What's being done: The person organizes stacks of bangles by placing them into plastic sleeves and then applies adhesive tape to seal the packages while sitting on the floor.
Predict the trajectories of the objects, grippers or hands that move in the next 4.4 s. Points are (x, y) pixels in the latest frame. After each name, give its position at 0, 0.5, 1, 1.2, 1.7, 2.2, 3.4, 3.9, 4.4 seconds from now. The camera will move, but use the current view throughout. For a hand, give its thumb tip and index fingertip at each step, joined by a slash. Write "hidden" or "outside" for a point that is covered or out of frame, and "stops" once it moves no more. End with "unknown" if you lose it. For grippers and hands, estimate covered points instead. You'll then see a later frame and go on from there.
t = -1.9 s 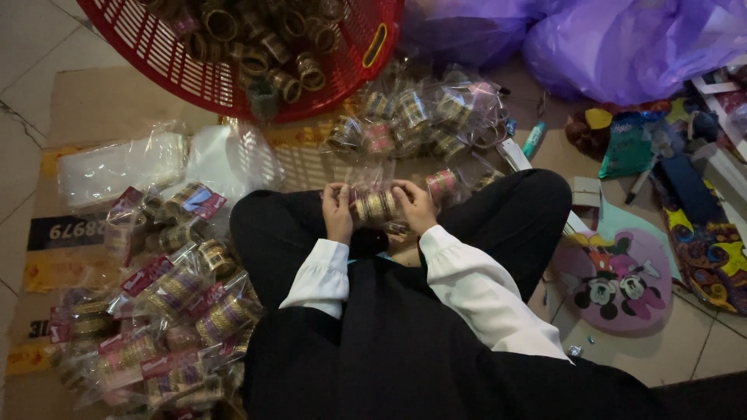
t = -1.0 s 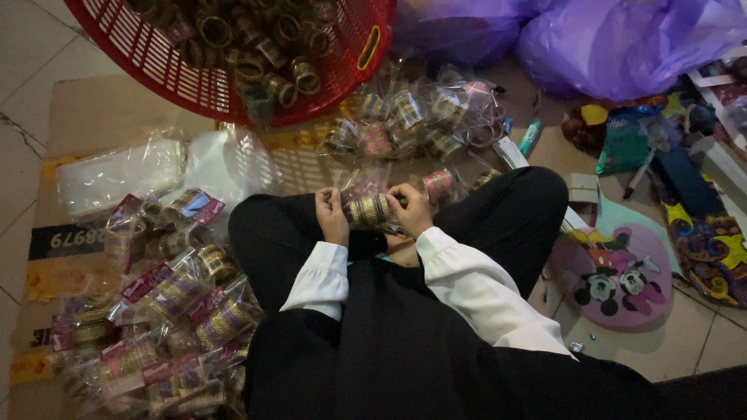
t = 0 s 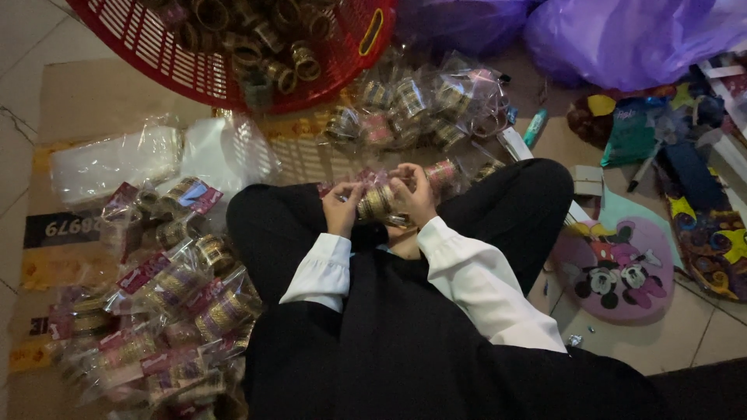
gold bangle stack in clear plastic sleeve: (375, 202) (384, 212) (382, 211) (382, 210) (380, 218) (385, 220) (378, 226) stops
left hand: (365, 184)/(361, 184) (369, 189)/(366, 190) (366, 189)/(364, 192) (362, 188)/(363, 189) (349, 188)/(358, 188) (348, 194)/(359, 189) (357, 202)/(357, 194) (362, 204)/(353, 202) (374, 208)/(361, 196)
right hand: (392, 180)/(398, 168) (393, 184)/(396, 189) (400, 173)/(392, 175) (403, 174)/(393, 178) (401, 182)/(392, 176) (412, 188)/(401, 184) (401, 199)/(393, 192) (399, 206)/(386, 202) (379, 209)/(379, 206)

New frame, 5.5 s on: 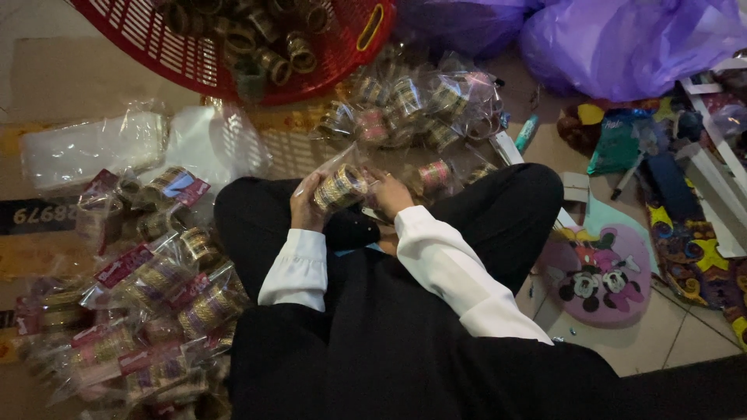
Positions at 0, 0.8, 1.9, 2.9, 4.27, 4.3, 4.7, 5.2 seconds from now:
gold bangle stack in clear plastic sleeve: (338, 188) (346, 193) (350, 193) (347, 193) (351, 203) (355, 206) (367, 212) (378, 225)
left hand: (318, 175)/(321, 174) (325, 175)/(328, 174) (329, 174)/(334, 177) (327, 176)/(332, 178) (338, 177)/(351, 181) (343, 175)/(362, 179) (360, 191)/(365, 194) (377, 204)/(377, 197)
right hand: (372, 191)/(369, 185) (378, 187)/(376, 174) (389, 182)/(388, 175) (387, 184)/(385, 183) (396, 179)/(391, 172) (398, 177)/(394, 169) (394, 179)/(394, 167) (385, 194)/(385, 185)

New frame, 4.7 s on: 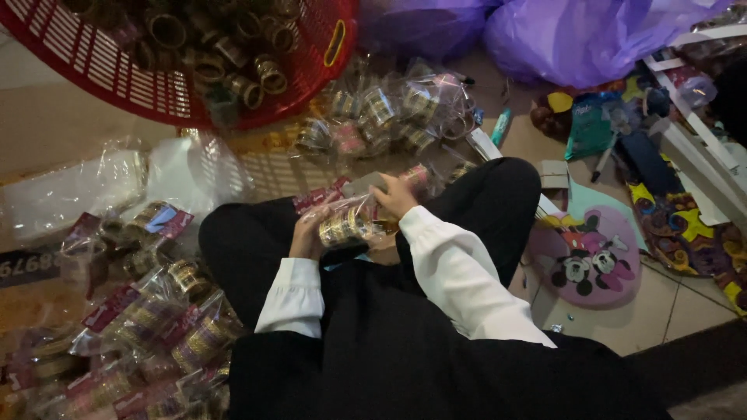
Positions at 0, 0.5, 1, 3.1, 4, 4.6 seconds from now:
gold bangle stack in clear plastic sleeve: (345, 224) (358, 236) (361, 237) (350, 228) (354, 234) (359, 234)
left hand: (335, 204)/(341, 206) (354, 215)/(353, 208) (358, 221)/(356, 216) (344, 210)/(347, 208) (346, 213)/(348, 209) (352, 212)/(354, 210)
right hand: (370, 188)/(369, 176) (363, 203)/(364, 194) (358, 211)/(353, 204) (359, 204)/(358, 201) (354, 210)/(351, 198) (352, 219)/(352, 206)

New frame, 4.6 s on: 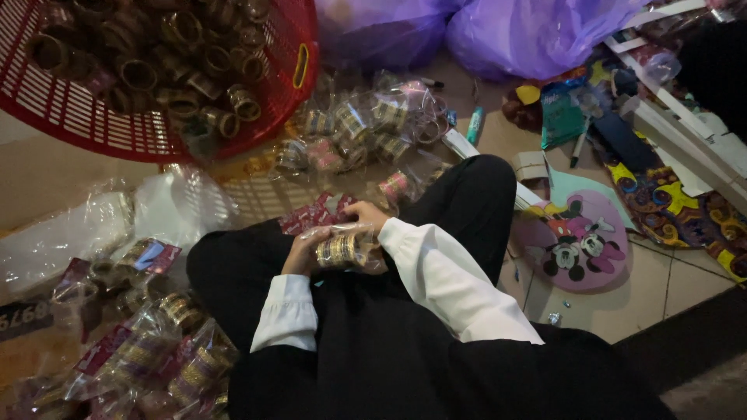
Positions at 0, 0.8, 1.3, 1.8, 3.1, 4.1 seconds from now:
gold bangle stack in clear plastic sleeve: (343, 249) (339, 243) (341, 243) (352, 250) (350, 244) (321, 228)
maroon header label card: hidden hidden hidden (347, 186) (337, 219) (301, 211)
left hand: (333, 228)/(336, 225) (331, 221)/(334, 219) (328, 223)/(330, 221) (342, 229)/(338, 226) (328, 225)/(324, 223) (301, 215)/(296, 217)
right hand: (339, 233)/(338, 220) (333, 220)/(334, 205) (335, 222)/(331, 213) (348, 193)/(347, 186) (343, 227)/(335, 210) (353, 197)/(349, 193)

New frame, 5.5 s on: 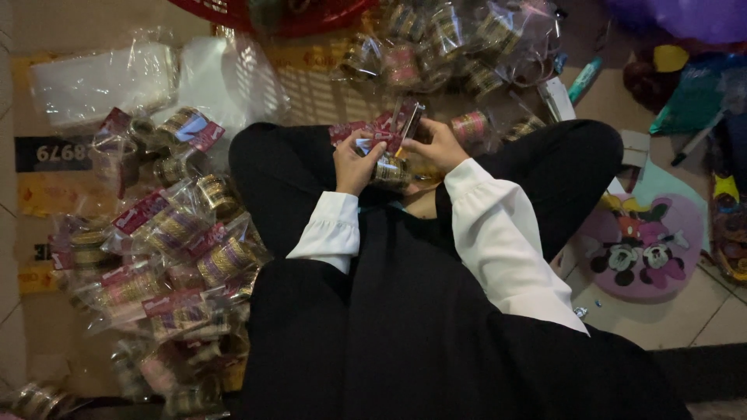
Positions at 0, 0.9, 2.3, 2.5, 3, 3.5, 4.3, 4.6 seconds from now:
gold bangle stack in clear plastic sleeve: (390, 170) (395, 169) (315, 101) (270, 75) (302, 61) (311, 86) stops
gold bangle stack in clear plastic sleeve: (362, 58) (362, 58) (362, 58) (362, 58) (362, 58) (362, 58) (361, 25) (388, 49)
maroon header label card: (381, 139) (388, 136) (302, 79) (255, 49) (288, 45) (296, 82) stops
small metal stapler with yellow tip: (409, 128) (412, 128) (445, 98) (416, 104) (385, 140) (386, 151) (406, 172) (406, 172)
left hand: (387, 145)/(375, 138) (389, 141)/(381, 137) (347, 118)/(309, 98) (313, 82)/(254, 68) (307, 77)/(270, 63) (311, 76)/(304, 76) (366, 43)/(342, 4) (369, 89)/(374, 25)
right hand: (398, 141)/(400, 126) (398, 141)/(404, 132) (436, 95)/(450, 93) (413, 111)/(418, 103) (391, 150)/(392, 140) (395, 151)/(399, 144) (403, 148)/(405, 135) (421, 122)/(441, 96)

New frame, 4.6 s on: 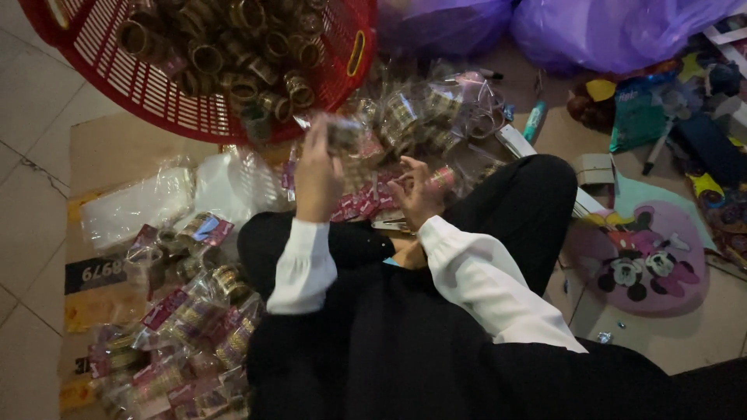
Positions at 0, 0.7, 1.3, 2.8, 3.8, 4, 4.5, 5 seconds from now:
gold bangle stack in clear plastic sleeve: (340, 134) (352, 205) (357, 211) (355, 219) (372, 218) (369, 224) (357, 219) (356, 219)
left hand: (335, 166)/(327, 120) (335, 219)/(327, 189) (332, 207)/(320, 195) (333, 204)/(332, 204) (341, 207)/(337, 205) (351, 209)/(347, 209) (334, 205)/(330, 216) (332, 205)/(331, 205)
right hand: (389, 182)/(402, 158) (366, 211)/(367, 205) (381, 185)/(387, 187) (381, 189)/(385, 189) (390, 182)/(390, 191) (383, 187)/(382, 192) (373, 198)/(373, 198) (375, 198)/(374, 197)

